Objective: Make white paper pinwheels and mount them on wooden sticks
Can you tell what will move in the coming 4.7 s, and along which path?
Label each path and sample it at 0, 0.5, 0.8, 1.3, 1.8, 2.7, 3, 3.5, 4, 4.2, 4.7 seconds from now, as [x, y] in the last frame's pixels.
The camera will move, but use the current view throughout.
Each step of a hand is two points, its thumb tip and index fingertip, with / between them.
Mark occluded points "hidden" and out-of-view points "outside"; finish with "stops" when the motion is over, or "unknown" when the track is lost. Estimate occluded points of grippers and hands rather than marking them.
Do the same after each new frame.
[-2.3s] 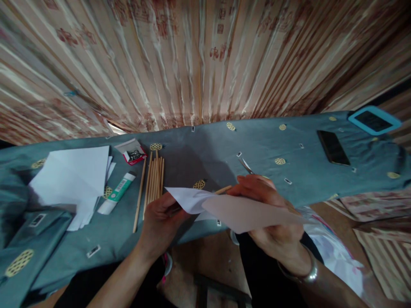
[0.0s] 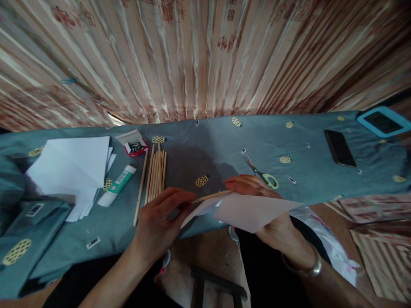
left hand: [190, 201]/[198, 201] [192, 206]/[200, 203] [193, 210]/[198, 206] [192, 211]/[196, 207] [190, 213]/[197, 206] [189, 212]/[195, 204] [197, 215]/[202, 211] [223, 238]/[220, 254] [226, 242]/[227, 237] [226, 245]/[227, 239] [224, 241]/[229, 239]
right hand: [234, 208]/[227, 189] [234, 204]/[226, 186] [237, 203]/[227, 187] [236, 204]/[226, 188] [240, 200]/[225, 189] [234, 198]/[223, 182] [245, 194]/[235, 184] [230, 196]/[224, 191] [220, 202]/[217, 197] stops

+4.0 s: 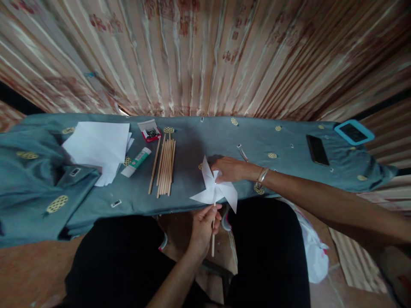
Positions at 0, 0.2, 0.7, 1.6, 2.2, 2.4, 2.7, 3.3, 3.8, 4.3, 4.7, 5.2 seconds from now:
white paper pinwheel on a wooden stick: [215, 185] [214, 184] [214, 185] [215, 184] [214, 185] [213, 183] [211, 169] [205, 121] [205, 126] [215, 129] [228, 142] [222, 135]
left hand: [221, 205]/[221, 207] [221, 206]/[222, 208] [219, 205]/[223, 209] [218, 201]/[224, 210] [218, 203]/[223, 209] [217, 204]/[221, 208] [218, 195]/[219, 198] [211, 149]/[213, 153] [208, 157]/[203, 157] [211, 164]/[206, 161] [216, 174]/[213, 170] [214, 169]/[209, 166]
right hand: [217, 181]/[215, 179] [217, 182]/[214, 180] [217, 182]/[214, 180] [217, 181]/[213, 182] [218, 181]/[215, 182] [215, 181]/[218, 177] [229, 154]/[228, 145] [210, 172]/[205, 180] [198, 171]/[199, 177] [233, 144]/[229, 145] [250, 134]/[245, 129] [242, 141]/[242, 140]

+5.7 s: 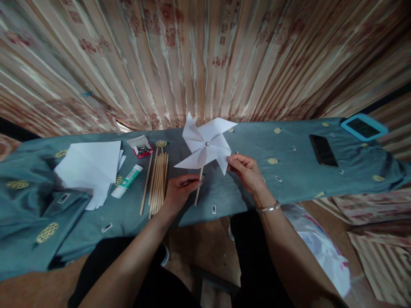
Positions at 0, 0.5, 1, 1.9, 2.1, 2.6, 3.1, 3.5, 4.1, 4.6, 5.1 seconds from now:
right hand: [226, 159]/[227, 163] [215, 166]/[217, 173] [212, 172]/[210, 178] [239, 151]/[235, 155] [238, 150]/[237, 153] [228, 159]/[228, 161] [214, 170]/[215, 178] [209, 175]/[208, 181] [214, 171]/[212, 175] [236, 151]/[234, 147] [232, 155]/[231, 158]

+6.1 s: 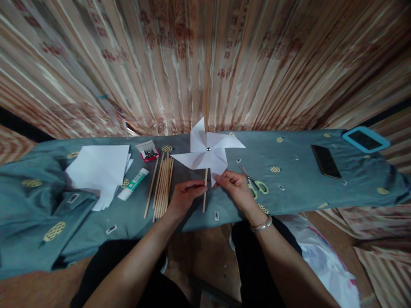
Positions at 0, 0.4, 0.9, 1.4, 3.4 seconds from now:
white paper pinwheel on a wooden stick: [209, 150] [199, 145] [200, 139] [293, 95] [283, 140]
right hand: [214, 176]/[215, 185] [202, 192]/[202, 188] [201, 194]/[203, 193] [265, 155]/[267, 160] [291, 167]/[294, 166]

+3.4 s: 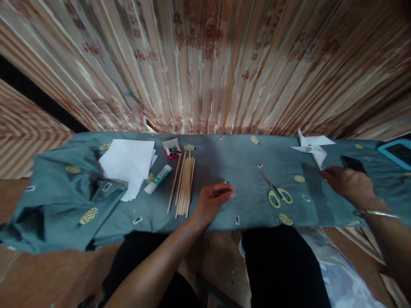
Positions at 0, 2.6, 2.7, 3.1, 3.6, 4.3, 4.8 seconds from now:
square white paper sheet: [128, 159] [116, 162] [111, 159] [144, 141] [236, 172] [238, 190] [232, 187]
right hand: [318, 176]/[321, 175] [139, 165]/[145, 167] [136, 157]/[142, 161] [178, 148]/[187, 151] [263, 188]/[259, 186] [251, 206]/[246, 202] [240, 185]/[239, 184]

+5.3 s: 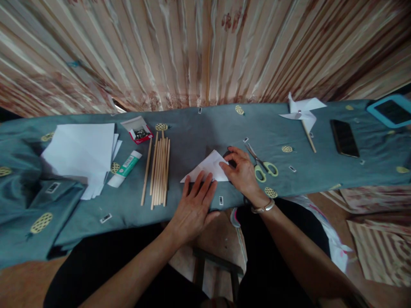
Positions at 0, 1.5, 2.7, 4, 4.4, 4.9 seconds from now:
square white paper sheet: [211, 169] [215, 169] [215, 172] [221, 173] [223, 182] [217, 184]
left hand: [220, 211]/[216, 183] [221, 208]/[213, 183] [198, 210]/[194, 186] [201, 182]/[208, 169] [212, 202]/[216, 194] [197, 203]/[203, 193]
right hand: [222, 163]/[222, 162] [251, 178]/[252, 160] [233, 175]/[234, 163] [235, 173]/[234, 162] [244, 175]/[243, 164] [241, 193]/[226, 186]

